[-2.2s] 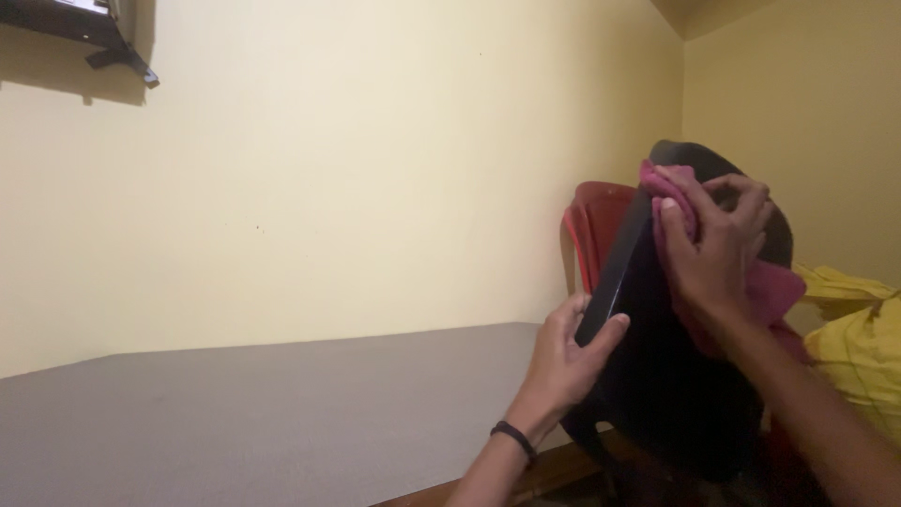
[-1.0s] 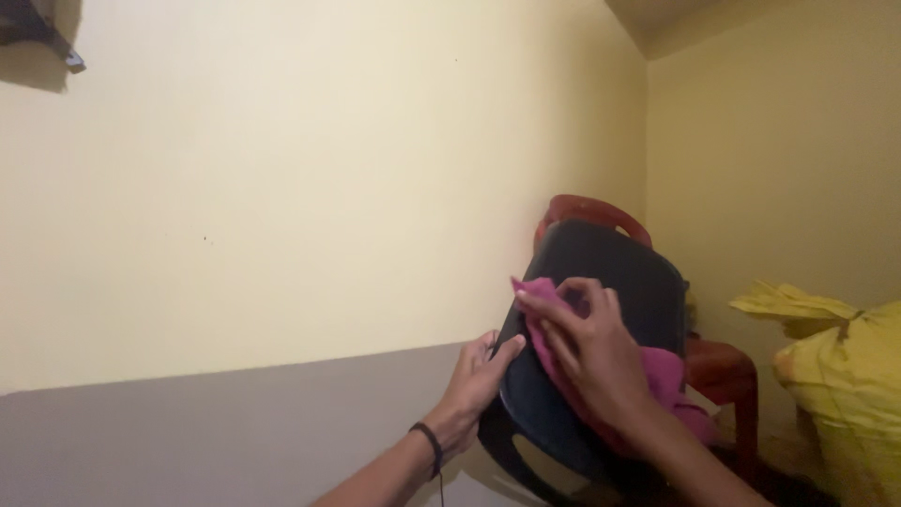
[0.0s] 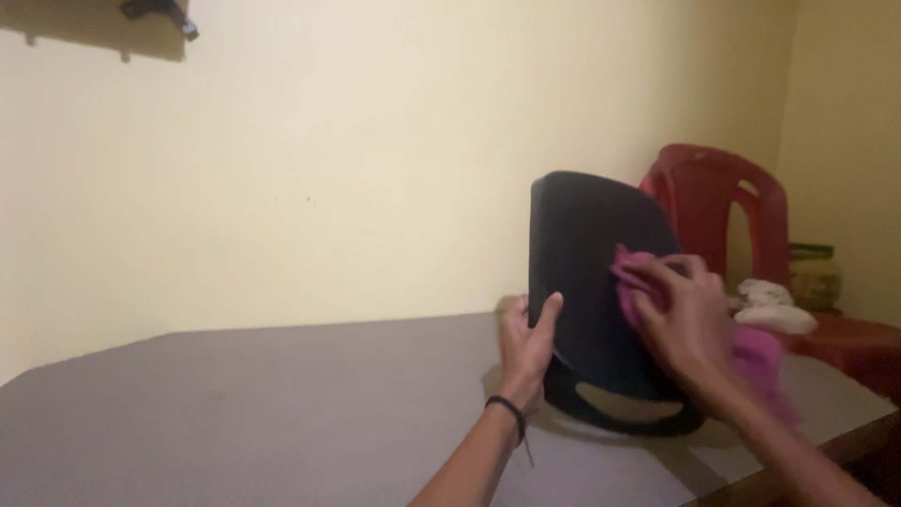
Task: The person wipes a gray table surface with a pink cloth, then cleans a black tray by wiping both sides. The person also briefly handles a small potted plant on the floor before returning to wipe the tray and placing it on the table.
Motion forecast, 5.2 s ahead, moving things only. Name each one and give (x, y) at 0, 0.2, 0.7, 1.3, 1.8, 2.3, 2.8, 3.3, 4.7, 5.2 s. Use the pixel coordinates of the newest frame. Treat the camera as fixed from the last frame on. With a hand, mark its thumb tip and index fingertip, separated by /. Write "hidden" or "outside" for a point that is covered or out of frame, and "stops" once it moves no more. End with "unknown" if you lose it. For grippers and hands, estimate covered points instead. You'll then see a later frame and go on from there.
black serving tray: (615, 299) (606, 301) (592, 298) (606, 306) (615, 299) (627, 292) (649, 290) (648, 287) (600, 266) (578, 259)
pink cloth: (697, 324) (607, 364) (682, 333) (690, 312) (676, 286) (634, 315) (643, 307) (711, 240) (677, 307) (698, 293)
left hand: (557, 294)/(555, 298) (542, 295)/(543, 301) (539, 298)/(543, 310) (539, 294)/(551, 312) (535, 289)/(555, 313) (536, 290)/(559, 307) (552, 293)/(572, 310) (562, 294)/(571, 323) (519, 276)/(537, 296) (544, 285)/(528, 286)
right hand: (636, 298)/(632, 269) (564, 327)/(557, 298) (626, 304)/(620, 286) (638, 269)/(637, 255) (629, 250)/(636, 235) (557, 284)/(543, 256) (554, 280)/(545, 251) (669, 190)/(676, 167) (684, 265)/(715, 276) (678, 269)/(710, 263)

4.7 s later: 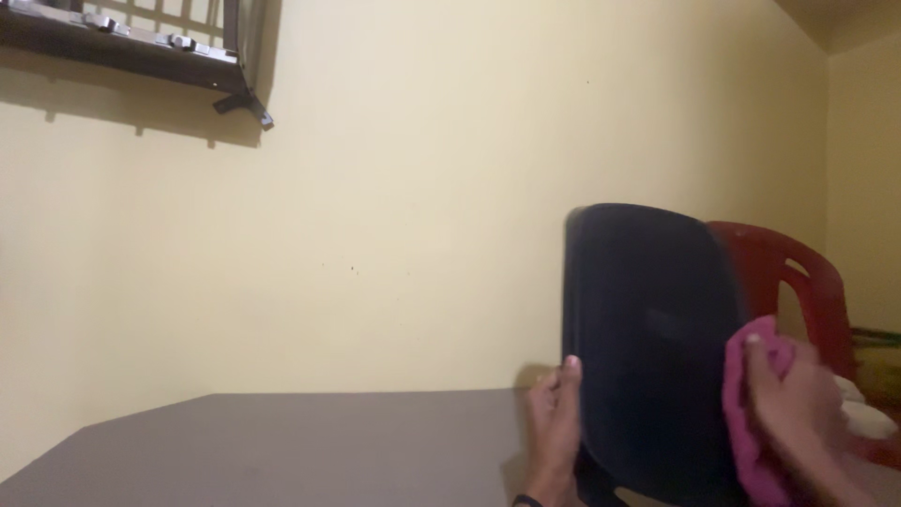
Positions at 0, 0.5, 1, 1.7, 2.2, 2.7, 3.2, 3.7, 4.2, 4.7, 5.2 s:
black serving tray: (662, 349) (634, 338) (587, 359) (581, 372) (584, 383) (585, 393) (589, 385) (607, 392) (618, 391) (652, 392) (670, 394)
pink cloth: (753, 394) (780, 381) (726, 397) (725, 408) (748, 421) (722, 428) (735, 444) (742, 421) (724, 394) (756, 405) (775, 411)
left hand: (570, 357)/(590, 379) (597, 367)/(578, 366) (585, 378)/(573, 380) (573, 386)/(569, 384) (567, 387)/(563, 395) (545, 383)/(575, 386) (550, 381)/(569, 387) (560, 383)/(558, 393) (571, 381)/(585, 386) (588, 377)/(586, 388) (613, 394)/(615, 395)
right hand: (757, 345)/(795, 359) (753, 353)/(790, 347) (716, 338)/(748, 312) (690, 360)/(682, 325) (676, 332)/(674, 303) (631, 396)/(606, 354) (616, 423)/(593, 382) (678, 358)/(677, 317) (599, 365)/(578, 324) (712, 340)/(747, 311) (745, 345)/(770, 338)

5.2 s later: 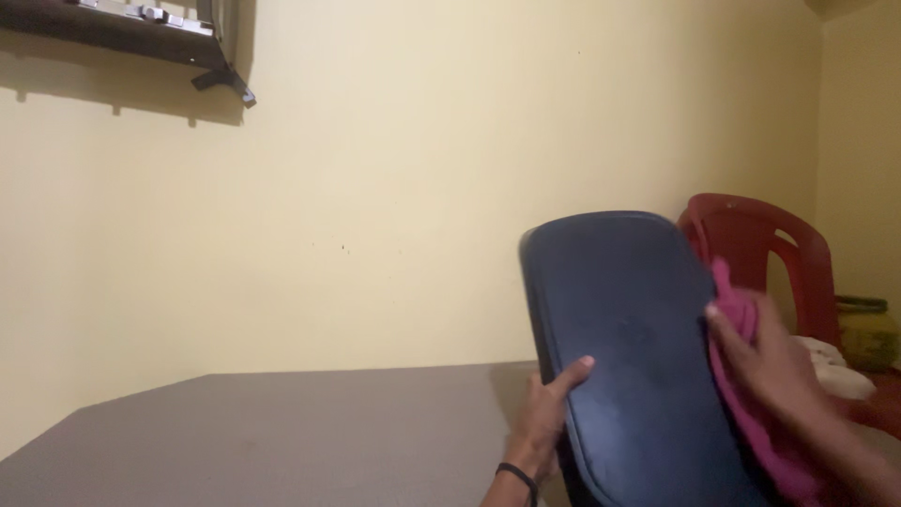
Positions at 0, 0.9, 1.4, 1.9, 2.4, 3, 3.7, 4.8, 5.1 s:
black serving tray: (645, 359) (698, 287) (682, 238) (659, 340) (700, 335) (652, 358) (703, 348) (708, 363) (699, 380)
pink cloth: (743, 373) (798, 340) (767, 297) (763, 380) (781, 405) (737, 391) (652, 427) (693, 347) (793, 350)
left hand: (588, 359)/(592, 361) (545, 339)/(563, 342) (531, 345)/(571, 367) (486, 323)/(577, 336) (529, 342)/(555, 359) (506, 354)/(525, 367) (514, 350)/(537, 355) (526, 356)/(547, 367) (532, 354)/(554, 360)
right hand: (717, 311)/(742, 303) (846, 248)/(839, 280) (799, 202)/(824, 215) (661, 376)/(652, 348) (693, 459)/(653, 440) (695, 361)/(692, 297) (559, 436)/(545, 370) (643, 365)/(618, 301) (773, 332)/(793, 293)

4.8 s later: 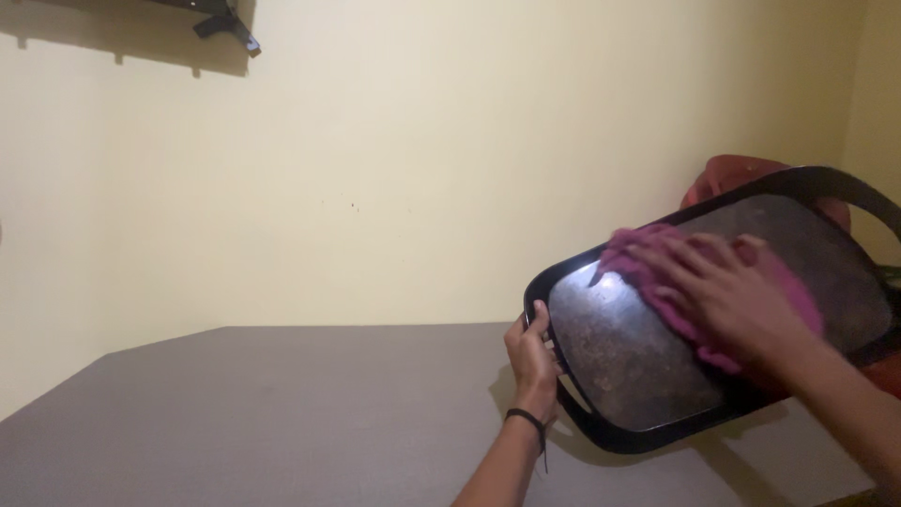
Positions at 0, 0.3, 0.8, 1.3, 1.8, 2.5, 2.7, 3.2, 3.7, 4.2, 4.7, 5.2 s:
black serving tray: (718, 307) (708, 323) (701, 296) (709, 285) (714, 280) (711, 308) (713, 305) (707, 304) (663, 289) (698, 285) (732, 304) (725, 289)
pink cloth: (704, 293) (804, 299) (649, 362) (614, 366) (634, 354) (779, 250) (828, 259) (862, 286) (738, 385) (680, 307) (632, 358) (686, 395)
left hand: (538, 300)/(558, 312) (544, 297)/(564, 305) (530, 298)/(551, 300) (516, 301)/(542, 302) (511, 293)/(540, 305) (530, 286)/(557, 301) (533, 283)/(560, 296) (538, 280)/(562, 286) (517, 285)/(532, 285) (522, 285)/(548, 297) (538, 287)/(566, 302) (531, 284)/(556, 294)
right hand: (653, 310)/(632, 248) (785, 281)/(811, 242) (622, 365)/(610, 314) (571, 348)/(548, 305) (599, 384)/(542, 315) (744, 263)/(721, 202) (799, 303)/(780, 197) (842, 311)/(856, 229) (728, 365)/(738, 324) (713, 263)/(690, 244) (564, 337)/(561, 293) (654, 413)/(611, 383)

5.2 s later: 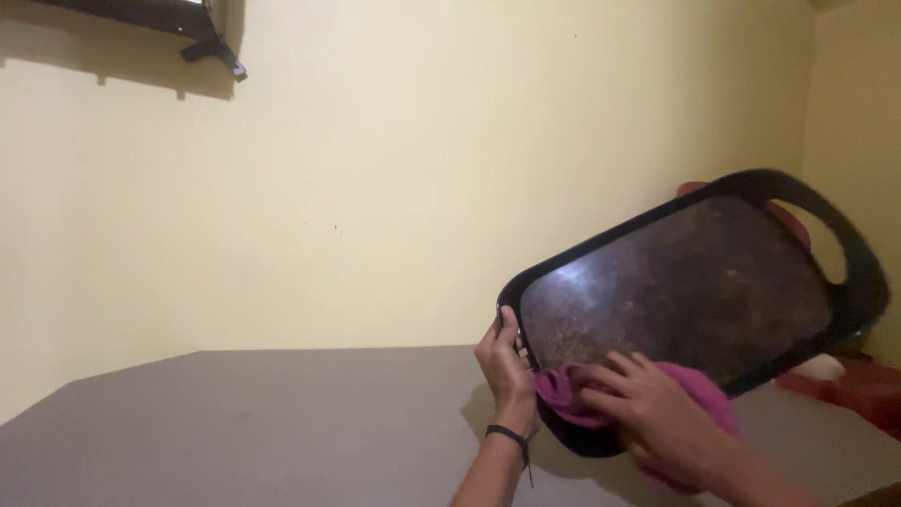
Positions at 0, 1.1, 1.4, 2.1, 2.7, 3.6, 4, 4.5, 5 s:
black serving tray: (683, 307) (695, 313) (681, 330) (557, 347) (489, 418) (513, 426) (510, 432) (508, 439) (504, 443)
pink cloth: (648, 408) (878, 380) (810, 460) stops
left hand: (504, 304)/(529, 314) (503, 291)/(530, 312) (506, 312)/(526, 342) (451, 347)/(446, 355) (405, 363)/(409, 371) (406, 375)/(399, 372) (399, 367)/(398, 375) (393, 360)/(378, 360) (381, 361)/(375, 360)
right hand: (623, 427)/(582, 399) (813, 348)/(833, 308) (803, 324)/(830, 322) (593, 379)/(615, 341) (554, 408)/(546, 400) (571, 418)/(568, 422) (571, 415)/(573, 418) (568, 416)/(562, 441) (554, 418)/(557, 439)

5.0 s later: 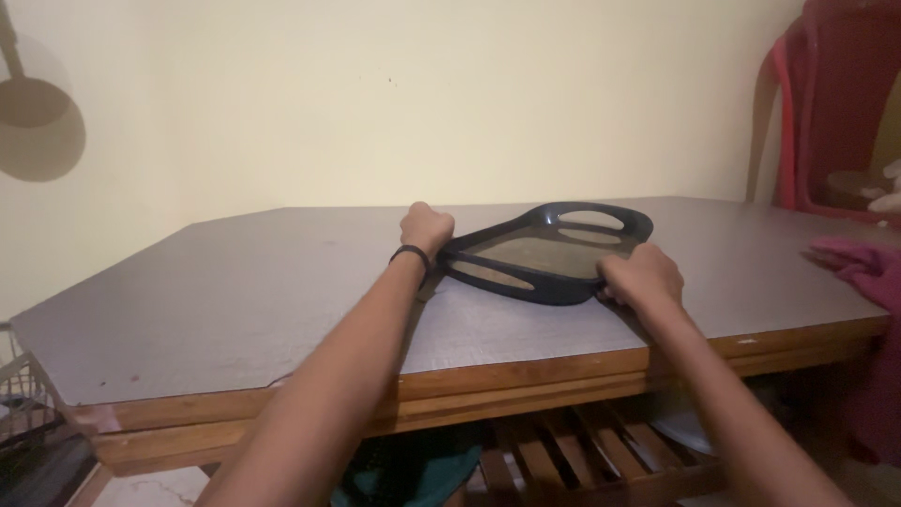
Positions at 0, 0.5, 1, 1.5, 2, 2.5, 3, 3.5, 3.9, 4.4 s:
black serving tray: (545, 253) (546, 253) (552, 254) (568, 258) stops
left hand: (440, 219)/(435, 221) (438, 222)/(441, 226) (444, 222)/(443, 224) (461, 201)/(459, 198) (506, 180)/(488, 165) (586, 197)/(579, 176) (752, 289)/(747, 238) (782, 292)/(773, 254) (854, 357)/(858, 297) outside
right hand: (609, 266)/(610, 287) (611, 267)/(610, 289) (613, 260)/(610, 284) (641, 238)/(658, 243) (641, 214)/(668, 170) (734, 193)/(765, 151) (815, 260)/(826, 229) (816, 301)/(825, 259) outside outside

